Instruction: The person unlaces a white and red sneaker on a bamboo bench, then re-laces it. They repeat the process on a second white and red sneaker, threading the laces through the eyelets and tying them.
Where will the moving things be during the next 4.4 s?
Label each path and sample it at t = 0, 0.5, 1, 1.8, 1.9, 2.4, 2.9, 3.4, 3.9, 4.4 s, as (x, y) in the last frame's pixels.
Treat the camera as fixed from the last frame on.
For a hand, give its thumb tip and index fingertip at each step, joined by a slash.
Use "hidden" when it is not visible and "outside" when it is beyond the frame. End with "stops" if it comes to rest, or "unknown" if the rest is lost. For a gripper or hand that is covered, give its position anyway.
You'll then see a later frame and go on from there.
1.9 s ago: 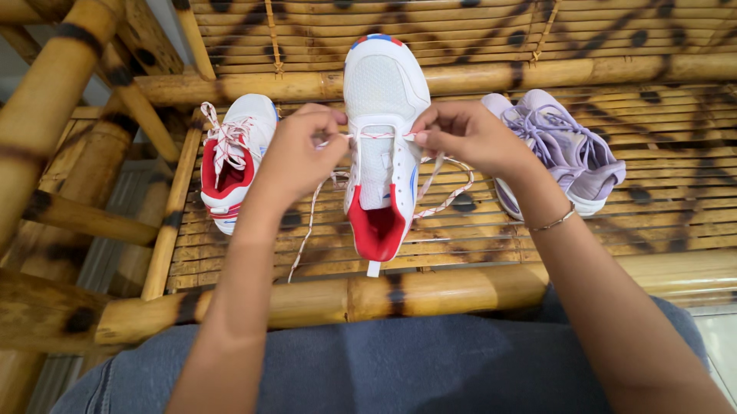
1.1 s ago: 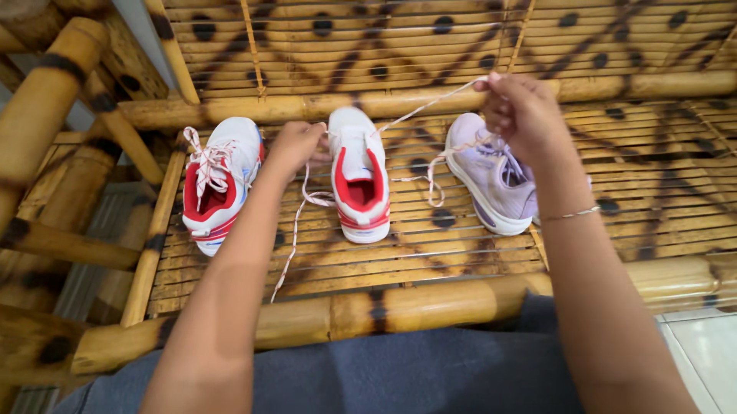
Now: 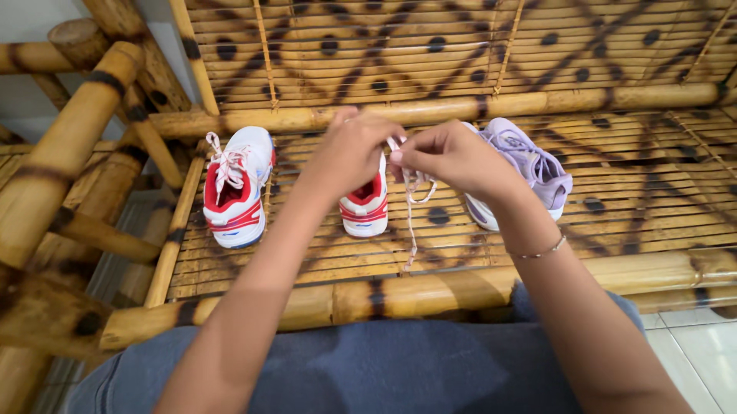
white and red sneaker: (364, 191) (364, 191) (364, 191) (364, 191) (364, 191) (344, 162) (347, 162) (348, 162) (352, 168) (355, 173)
white shoelace with red flecks: (407, 173) (380, 80) (419, 123) (399, 145) (388, 129) (322, 159) (316, 176) (318, 139) (298, 143) (316, 177)
left hand: (375, 145)/(400, 135) (354, 53)/(363, 45) (414, 89)/(427, 78) (318, 83)/(334, 89) (307, 113)/(316, 122) (330, 138)/(325, 142) (337, 137)/(334, 156) (309, 136)/(299, 134) (264, 141)/(264, 125) (342, 141)/(342, 153)
right hand: (397, 158)/(394, 169) (447, 152)/(435, 120) (414, 124)/(420, 113) (452, 125)/(445, 123) (453, 127)/(450, 122) (340, 134)/(337, 127) (341, 147)/(339, 141) stops

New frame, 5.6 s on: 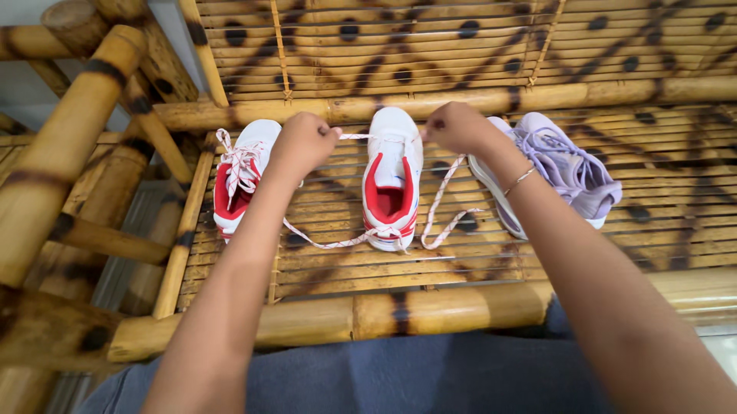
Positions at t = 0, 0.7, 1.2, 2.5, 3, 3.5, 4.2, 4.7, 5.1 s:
white and red sneaker: (393, 179) (393, 179) (393, 179) (393, 179) (393, 179) (393, 179) (393, 179) (393, 179) (377, 189)
white shoelace with red flecks: (380, 138) (414, 141) (463, 183) (462, 160) (421, 158) (467, 152) (407, 165) (375, 164) (379, 180)
left hand: (339, 131)/(324, 144) (343, 139)/(341, 159) (442, 107)/(459, 103) (430, 147)/(441, 125) (374, 104)/(380, 109) (448, 190)/(478, 145) (400, 147)/(439, 117) (350, 151)/(375, 133) (357, 181)/(376, 166)
right hand: (424, 136)/(427, 134) (428, 120)/(446, 147) (476, 97)/(479, 131) (491, 116)/(483, 129) (472, 147)/(452, 153) (451, 179)/(456, 150) (398, 144)/(393, 138) (393, 144)/(394, 146) (396, 142)/(398, 138)

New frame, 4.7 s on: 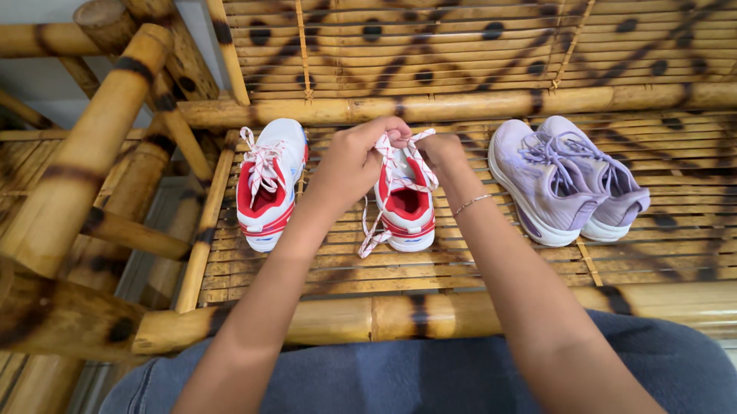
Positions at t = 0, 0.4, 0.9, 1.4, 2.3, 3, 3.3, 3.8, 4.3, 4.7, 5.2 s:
white shoelace with red flecks: (397, 161) (399, 177) (398, 178) (398, 175) (507, 85) (539, 159) (525, 185) (473, 122) (430, 87) (460, 125) (402, 177)
left hand: (376, 147)/(402, 130) (380, 177)/(399, 163) (381, 181)/(399, 169) (382, 179)/(400, 162) (523, 48)/(534, 23) (462, 173)/(449, 168) (442, 208)/(438, 200) (478, 161)/(470, 154) (334, 91)/(343, 102) (465, 121)/(481, 104) (373, 169)/(375, 157)
right hand: (413, 141)/(414, 144) (417, 140)/(418, 136) (438, 137)/(433, 139) (416, 146)/(422, 139) (503, 117)/(465, 88) (651, 98)/(651, 109) (629, 113)/(623, 126) (496, 78)/(475, 83) (519, 65)/(500, 71) (447, 234)/(414, 219) (414, 185)/(423, 168)

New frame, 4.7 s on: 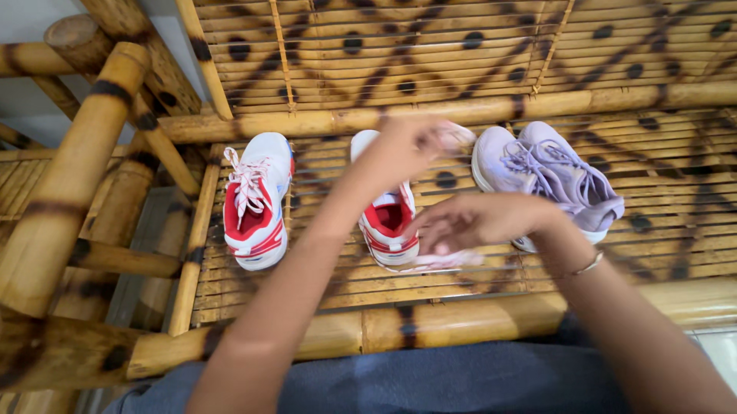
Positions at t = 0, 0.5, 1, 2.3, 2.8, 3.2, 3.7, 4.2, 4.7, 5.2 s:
white and red sneaker: (385, 205) (385, 205) (385, 205) (385, 205) (377, 201) (379, 202) (399, 188) (401, 186) (405, 187) (408, 190)
white shoelace with red flecks: (443, 144) (388, 193) (436, 148) (424, 173) (400, 184) (381, 161) (392, 150) (394, 147) (400, 148) (399, 151)
left hand: (448, 140)/(463, 123) (360, 186)/(361, 173) (487, 202)/(471, 182) (387, 162)/(380, 146) (388, 167)/(368, 150) (369, 175)/(360, 166) (384, 153)/(386, 149) (388, 150)/(391, 145) (388, 144)/(397, 145) (398, 148)/(398, 147)
right hand: (434, 256)/(401, 240) (401, 201)/(410, 183) (486, 136)/(489, 156) (460, 134)/(459, 126) (386, 159)/(382, 164) (382, 158)/(376, 156) (406, 150)/(406, 147) (407, 148)/(412, 147) stops

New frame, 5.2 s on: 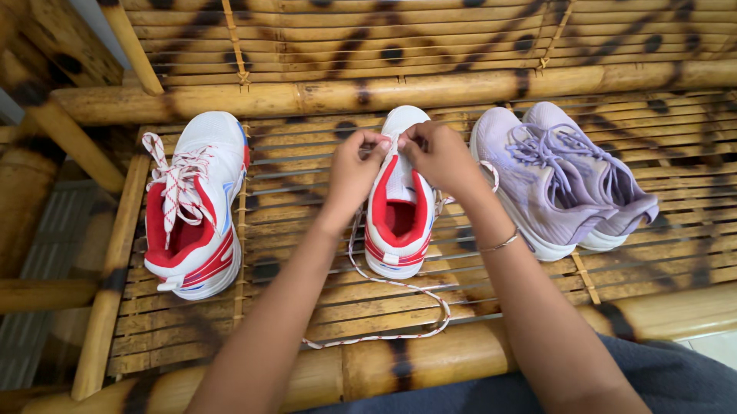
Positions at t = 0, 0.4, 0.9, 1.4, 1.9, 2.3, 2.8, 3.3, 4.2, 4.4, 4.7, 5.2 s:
white shoelace with red flecks: (388, 146) (367, 143) (378, 157) (359, 148) (374, 156) (370, 153) (365, 147) (393, 147) stops
left hand: (387, 143)/(386, 141) (331, 124)/(333, 125) (358, 167)/(378, 144) (296, 142)/(304, 127) (373, 145)/(365, 147) (364, 136)/(361, 131) (301, 126)/(288, 121) (379, 150)/(369, 148) (372, 147)/(361, 147) stops
right hand: (401, 145)/(404, 144) (399, 154)/(403, 158) (399, 152)/(407, 162) (402, 152)/(410, 162) (397, 153)/(403, 157) (397, 149)/(408, 158) (409, 135)/(410, 157) (423, 118)/(423, 148) (440, 155)/(431, 136) (433, 125)/(427, 122) (434, 127)/(431, 128) (452, 139)/(447, 148)

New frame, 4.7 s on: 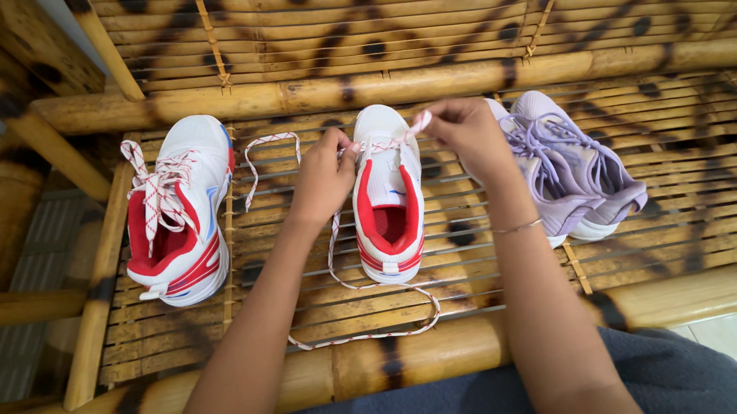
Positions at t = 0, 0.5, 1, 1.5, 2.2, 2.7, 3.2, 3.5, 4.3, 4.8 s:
white shoelace with red flecks: (386, 145) (384, 145) (374, 145) (376, 147) (373, 147) (366, 147) (365, 148) (370, 147) (364, 153) (347, 162)
left hand: (357, 146)/(346, 146) (354, 143)/(343, 147) (323, 127)/(328, 138) (353, 139)/(356, 134) (347, 149)/(347, 150) (337, 149)/(346, 152) (312, 142)/(321, 145) (343, 141)/(344, 134) (357, 152)/(356, 147) (340, 150)/(346, 160)
right hand: (420, 122)/(417, 123) (439, 134)/(434, 144) (420, 122)/(409, 139) (415, 144)/(409, 144) (413, 146)/(413, 134) (410, 140)/(408, 136) (412, 162)/(404, 144) (414, 152)/(401, 143) (387, 160)/(385, 153) (371, 155)/(376, 156)

